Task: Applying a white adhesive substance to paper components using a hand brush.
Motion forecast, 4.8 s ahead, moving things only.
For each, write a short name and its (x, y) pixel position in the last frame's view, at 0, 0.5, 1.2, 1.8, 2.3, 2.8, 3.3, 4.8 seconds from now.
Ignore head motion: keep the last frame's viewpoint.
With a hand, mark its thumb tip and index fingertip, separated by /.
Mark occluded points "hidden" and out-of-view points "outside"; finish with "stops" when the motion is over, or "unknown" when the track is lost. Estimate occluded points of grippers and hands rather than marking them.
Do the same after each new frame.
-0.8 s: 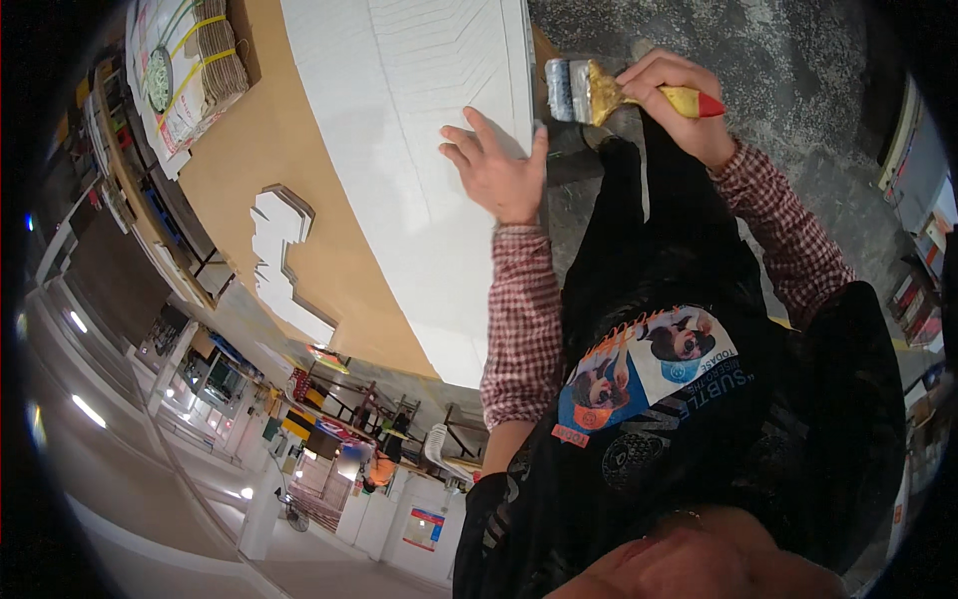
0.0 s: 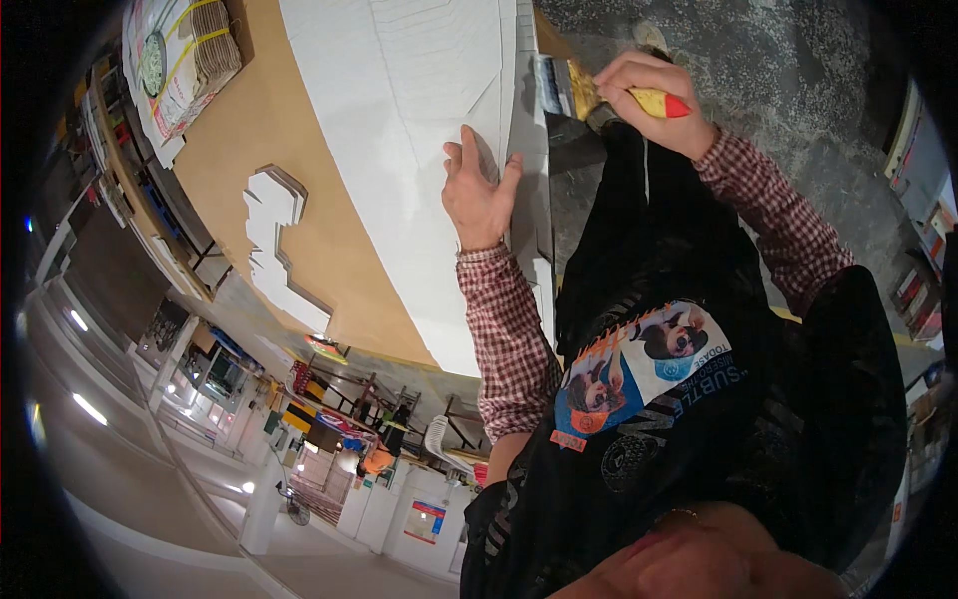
paintbrush with yellow and red handle: (606, 94) (614, 125) (600, 100) (601, 141) (622, 179) (599, 183) (591, 161) (601, 217)
stack of white paper sheets: (422, 165) (436, 167) (430, 196) (440, 205) (451, 221) (442, 231) (446, 240) (451, 254)
left hand: (517, 160)/(463, 131) (538, 147)/(469, 123) (521, 201)/(466, 176) (528, 190)/(469, 169) (542, 222)/(473, 209) (526, 233)/(476, 206) (526, 231)/(478, 203) (531, 256)/(485, 228)
right hand: (607, 89)/(612, 87) (616, 122)/(619, 119) (605, 103)/(603, 101) (602, 139)/(603, 140) (626, 172)/(626, 173) (603, 178)/(603, 176) (594, 160)/(600, 163) (604, 215)/(603, 215)

